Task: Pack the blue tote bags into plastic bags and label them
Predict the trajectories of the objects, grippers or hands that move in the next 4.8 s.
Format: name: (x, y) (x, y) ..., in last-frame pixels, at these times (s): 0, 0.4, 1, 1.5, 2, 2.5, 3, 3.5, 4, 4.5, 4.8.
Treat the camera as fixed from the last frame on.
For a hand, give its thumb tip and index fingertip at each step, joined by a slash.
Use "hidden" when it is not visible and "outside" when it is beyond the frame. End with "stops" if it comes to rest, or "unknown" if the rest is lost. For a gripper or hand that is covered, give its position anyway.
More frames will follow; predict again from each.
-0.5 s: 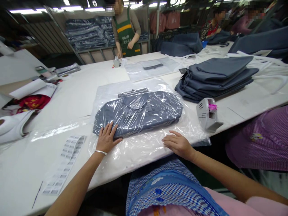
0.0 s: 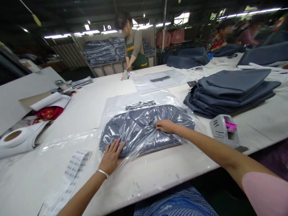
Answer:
blue tote bag in clear plastic bag: (145, 129) (149, 129) (152, 129) stops
left hand: (124, 157)/(125, 143) (120, 155)/(120, 145) (108, 148)/(111, 148) (107, 143)/(110, 144) (108, 158)/(108, 158) (107, 172)/(106, 174) (104, 159)/(103, 160) (105, 141)/(107, 143) (108, 141)/(106, 146) (104, 139)/(105, 144) (105, 139)/(101, 145)

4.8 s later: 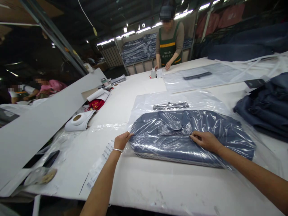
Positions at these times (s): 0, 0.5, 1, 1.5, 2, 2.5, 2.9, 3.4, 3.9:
blue tote bag in clear plastic bag: (184, 136) (182, 136) (173, 135) stops
left hand: (133, 135)/(129, 139) (130, 131)/(128, 129) (156, 145)/(157, 136) (154, 144)/(156, 137) (150, 145)/(156, 141) (148, 145)/(155, 142) (149, 145)/(156, 142) (152, 146)/(157, 142) (153, 147)/(157, 142)
right hand: (192, 137)/(194, 139) (191, 137)/(193, 139) (195, 132)/(198, 132) (267, 198)/(259, 177) (284, 141)/(269, 143) (272, 140)/(263, 141) (235, 148)/(233, 136) (238, 143)/(239, 142) (234, 135)/(240, 136)

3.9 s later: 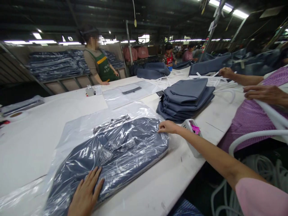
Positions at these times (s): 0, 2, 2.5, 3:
right hand: (158, 133)/(162, 131) (212, 158)/(207, 160) (217, 165)/(213, 166) (171, 143)/(172, 143)

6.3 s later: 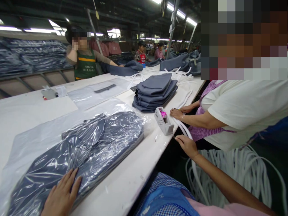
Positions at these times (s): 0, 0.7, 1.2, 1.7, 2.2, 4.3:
blue tote bag in clear plastic bag: hidden (94, 154) (92, 156) (95, 154) (99, 151) (112, 146)
right hand: (176, 138)/(175, 139) (104, 153)/(108, 155) (71, 172)/(81, 175) (66, 182)/(73, 175) (69, 182)/(69, 173) (121, 149)/(114, 147)

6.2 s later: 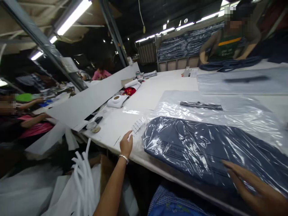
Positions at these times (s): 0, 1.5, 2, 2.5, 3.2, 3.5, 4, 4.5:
blue tote bag in clear plastic bag: (207, 150) (198, 149) stops
strip of barcode labels: (136, 127) (131, 129) (132, 128) (130, 130) (130, 131) stops
small white barcode sticker: hidden hidden hidden hidden (120, 133) (123, 131) (172, 139) (201, 158)
left hand: (133, 135)/(133, 131) (131, 135)/(131, 128) (129, 134)/(130, 127) (128, 135)/(126, 128) (120, 133)/(116, 129) (123, 132)/(117, 128) (168, 149)/(173, 144) (197, 152)/(190, 138)
right hand: (222, 178)/(217, 162) (129, 137)/(129, 136) (128, 137)/(129, 137) (132, 130)/(132, 131) (132, 130)/(133, 132) (133, 135)/(135, 133) (176, 143)/(171, 144) (206, 160)/(202, 160)

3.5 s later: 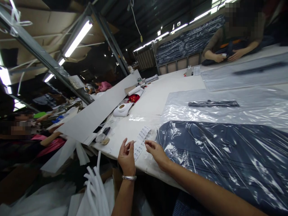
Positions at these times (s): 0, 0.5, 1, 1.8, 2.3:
small white barcode sticker: (134, 142) (190, 147) (231, 169) (218, 142) (214, 143)
left hand: (133, 144)/(127, 139) (187, 159)/(194, 154) (226, 162)/(211, 145) (207, 142)/(205, 133) (208, 142)/(212, 138)
right hand: (145, 145)/(145, 142) (197, 153)/(190, 154) (240, 171)/(234, 172) (223, 140)/(221, 135) (219, 142)/(216, 137)

